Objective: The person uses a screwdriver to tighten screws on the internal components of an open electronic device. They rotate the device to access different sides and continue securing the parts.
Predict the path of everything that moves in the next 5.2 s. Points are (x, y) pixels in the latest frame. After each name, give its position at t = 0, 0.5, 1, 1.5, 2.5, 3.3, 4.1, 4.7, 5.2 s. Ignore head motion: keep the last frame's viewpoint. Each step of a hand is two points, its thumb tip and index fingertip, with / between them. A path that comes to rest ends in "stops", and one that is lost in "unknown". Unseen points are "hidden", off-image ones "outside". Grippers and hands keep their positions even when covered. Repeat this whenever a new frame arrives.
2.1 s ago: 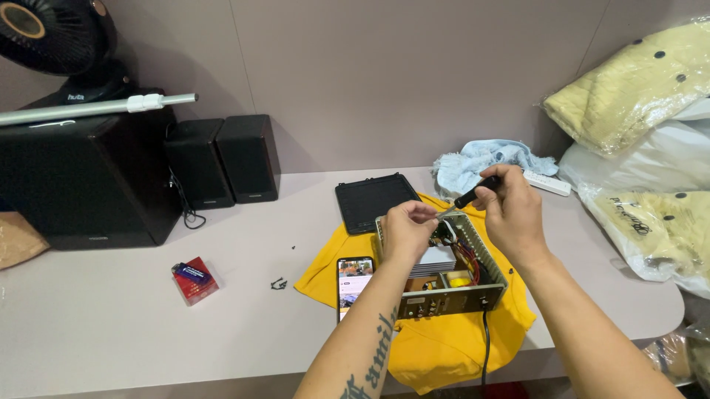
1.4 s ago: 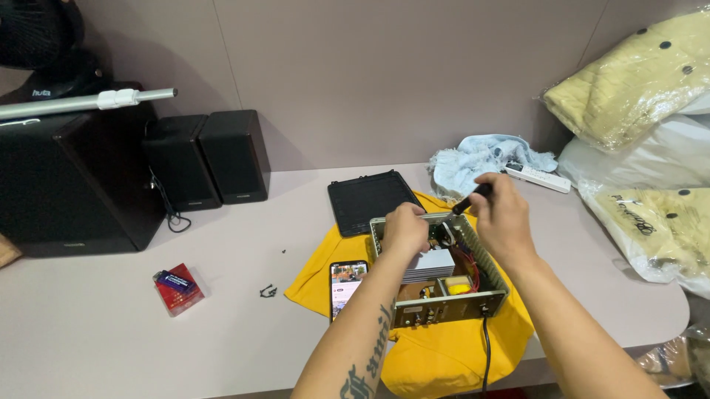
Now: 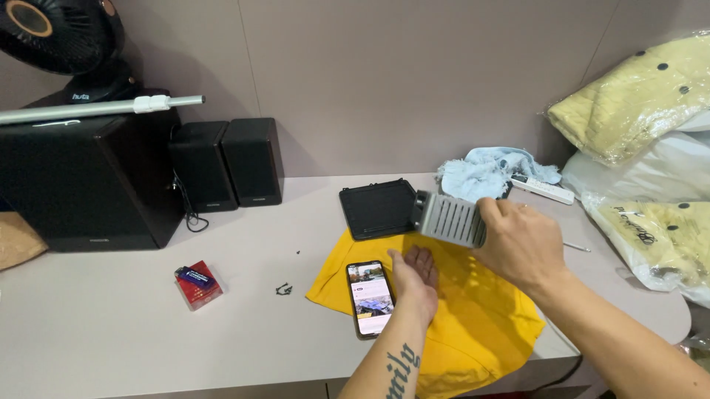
open electronic device with circuit board: (457, 221) (462, 200) (464, 253) (446, 274) (459, 284) stops
black-handled screwdriver: (566, 244) (553, 262) (543, 278) (511, 285) (502, 232) (499, 228) (501, 220) (470, 223) (512, 213)
left hand: (389, 252)/(416, 247) (419, 257)/(414, 250) (363, 227)/(376, 221) (366, 223)/(382, 224) (436, 230)/(438, 228) (449, 231)/(442, 221) (455, 237)/(446, 223) (444, 242)/(443, 239) (452, 246)/(449, 241)
right hand: (473, 242)/(490, 216) (487, 218)/(506, 186) (487, 222)/(485, 233) (476, 250)/(487, 262) (545, 221)/(532, 226) (537, 218)/(529, 216) (526, 204)/(523, 202) (466, 208)/(473, 204) (533, 197)/(534, 194)

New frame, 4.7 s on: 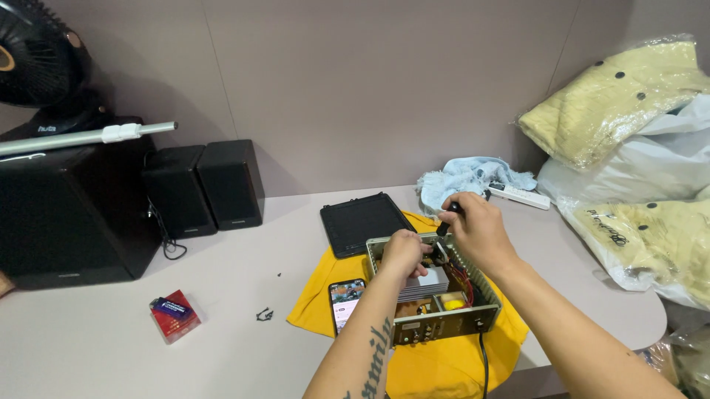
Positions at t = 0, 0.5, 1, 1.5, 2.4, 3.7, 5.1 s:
open electronic device with circuit board: (434, 288) (434, 288) (429, 282) (423, 279) (421, 277) (429, 285) (429, 285)
black-handled screwdriver: (445, 226) (483, 214) (533, 243) (496, 260) (495, 255) (488, 207) (479, 213)
left hand: (423, 245)/(423, 243) (430, 249)/(428, 244) (481, 328)/(456, 299) (457, 305)/(459, 303) (447, 306)/(459, 302) (430, 238)/(430, 234) (437, 236)/(429, 229)
right hand: (440, 211)/(446, 207) (502, 197)/(502, 194) (552, 211)/(549, 218) (480, 265)/(479, 270) (479, 259)/(485, 269) (499, 187)/(496, 181) (487, 197)/(489, 188)

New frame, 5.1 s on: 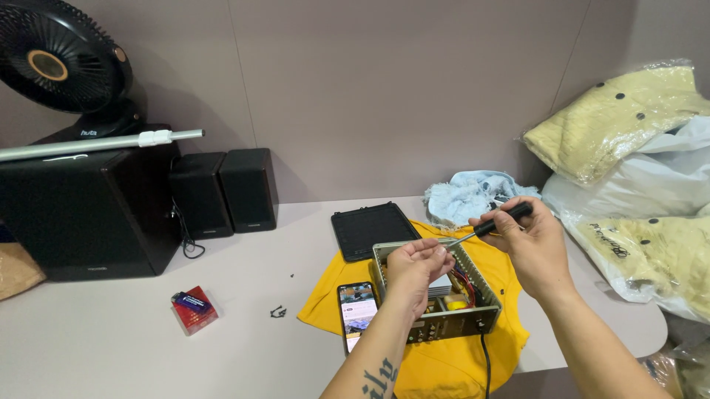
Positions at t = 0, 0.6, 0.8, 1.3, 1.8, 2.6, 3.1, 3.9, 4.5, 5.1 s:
black-handled screwdriver: (486, 227) (479, 226) (472, 227) (451, 240) (481, 231) (493, 288) (511, 275) (491, 250) (499, 236) (491, 240)
left hand: (444, 250)/(436, 242) (439, 247)/(433, 240) (438, 251)/(428, 240) (430, 261)/(426, 256) (422, 266)/(422, 251) (406, 251)/(402, 252) (405, 254)/(401, 254) (459, 249)/(458, 247) (434, 251)/(429, 246) (438, 249)/(434, 246)
right hand: (494, 212)/(496, 203) (486, 209)/(491, 203) (475, 211)/(480, 205) (445, 230)/(451, 226) (485, 215)/(491, 209) (483, 298)/(474, 292) (492, 282)/(496, 282) (465, 250)/(465, 245) (511, 222)/(515, 213) (502, 231)/(511, 222)

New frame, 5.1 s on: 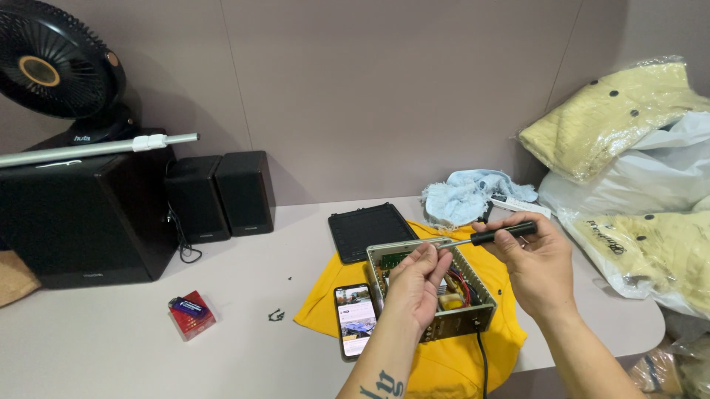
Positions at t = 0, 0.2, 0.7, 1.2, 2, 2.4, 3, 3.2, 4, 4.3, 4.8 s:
black-handled screwdriver: (484, 237) (484, 237) (479, 229) (450, 238) (440, 252) (441, 254) (475, 249) (495, 259) (482, 279) (476, 281) (510, 279)
left hand: (433, 247)/(429, 245) (435, 246)/(427, 243) (434, 240)/(419, 230) (423, 255)/(421, 247) (421, 286)/(424, 282) (426, 286)/(426, 282) (429, 278)/(427, 282) (424, 271)/(431, 273) (421, 275)/(429, 275) (424, 275)/(428, 273) (427, 268)/(434, 267)
right hand: (494, 228)/(503, 219) (490, 230)/(500, 217) (487, 217)/(497, 210) (451, 229)/(461, 220) (429, 254)/(437, 243) (432, 257)/(440, 247) (480, 239)/(490, 233) (505, 251)/(515, 247) (490, 275)/(500, 272) (485, 278)/(494, 274) (524, 267)/(538, 262)

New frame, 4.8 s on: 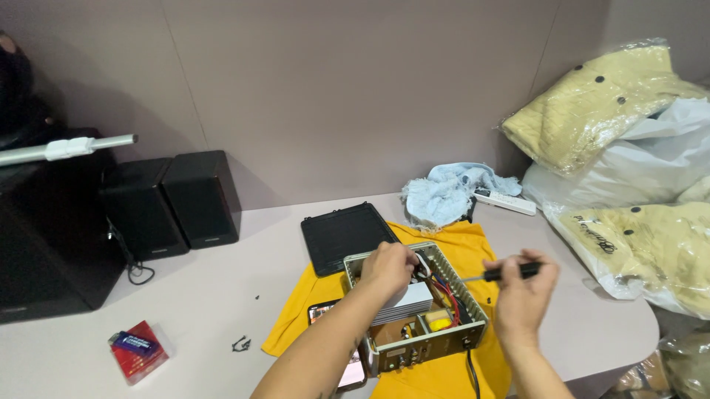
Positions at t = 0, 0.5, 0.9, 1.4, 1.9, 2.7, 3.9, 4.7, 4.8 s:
open electronic device with circuit board: (415, 308) (417, 296) (446, 260) (441, 256) (487, 216) (435, 300) (440, 307) stops
black-handled screwdriver: (496, 274) (493, 312) (531, 272) (548, 244) (567, 214) (505, 314) (477, 246) (465, 252) (466, 252)
small screw: hidden hidden hidden hidden (469, 288) hidden hidden (418, 254) (419, 252)
left hand: (411, 265)/(418, 263) (352, 256)/(346, 247) (379, 219)/(362, 196) (408, 279)/(415, 281) (390, 254)/(388, 245) (402, 322)/(368, 304) (356, 255)/(356, 254) (417, 255)/(414, 247) (413, 253)/(413, 248)
right hand: (510, 261)/(524, 255) (446, 284)/(443, 294) (485, 257)/(487, 257) (471, 276)/(480, 238) (519, 199)/(540, 186) (459, 267)/(475, 284) (502, 225)/(489, 227) (495, 240)/(484, 239) (497, 240)/(486, 239)

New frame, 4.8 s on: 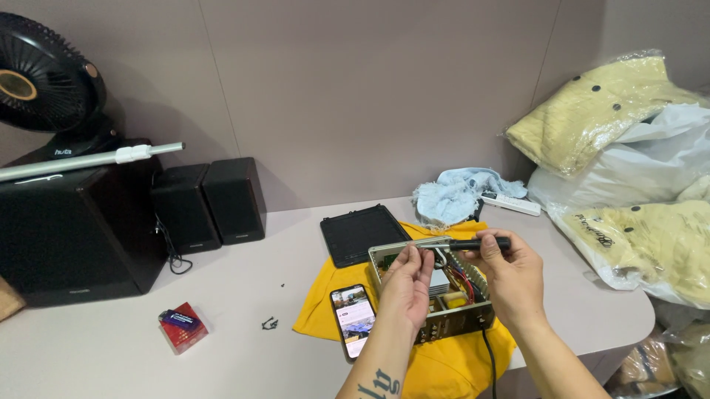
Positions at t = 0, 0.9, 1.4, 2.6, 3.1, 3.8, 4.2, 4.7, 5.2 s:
black-handled screwdriver: (461, 245) (461, 247) (459, 246) (421, 296) (424, 297) (420, 294) (421, 281) (414, 277) (418, 276)
left hand: (413, 249)/(414, 245) (421, 258)/(417, 252) (422, 259)/(417, 251) (399, 309)/(404, 303) (399, 314)/(407, 308) (395, 313)/(408, 310) (415, 296)/(409, 289) (420, 290)/(410, 286) (421, 290)/(413, 283)
right hand: (490, 233)/(481, 233) (474, 239)/(475, 241) (473, 239)/(472, 237) (414, 282)/(418, 283) (417, 284)/(421, 283) (418, 289)/(417, 290) (410, 283)/(411, 275) (407, 275)/(397, 260) (415, 273)/(398, 259)

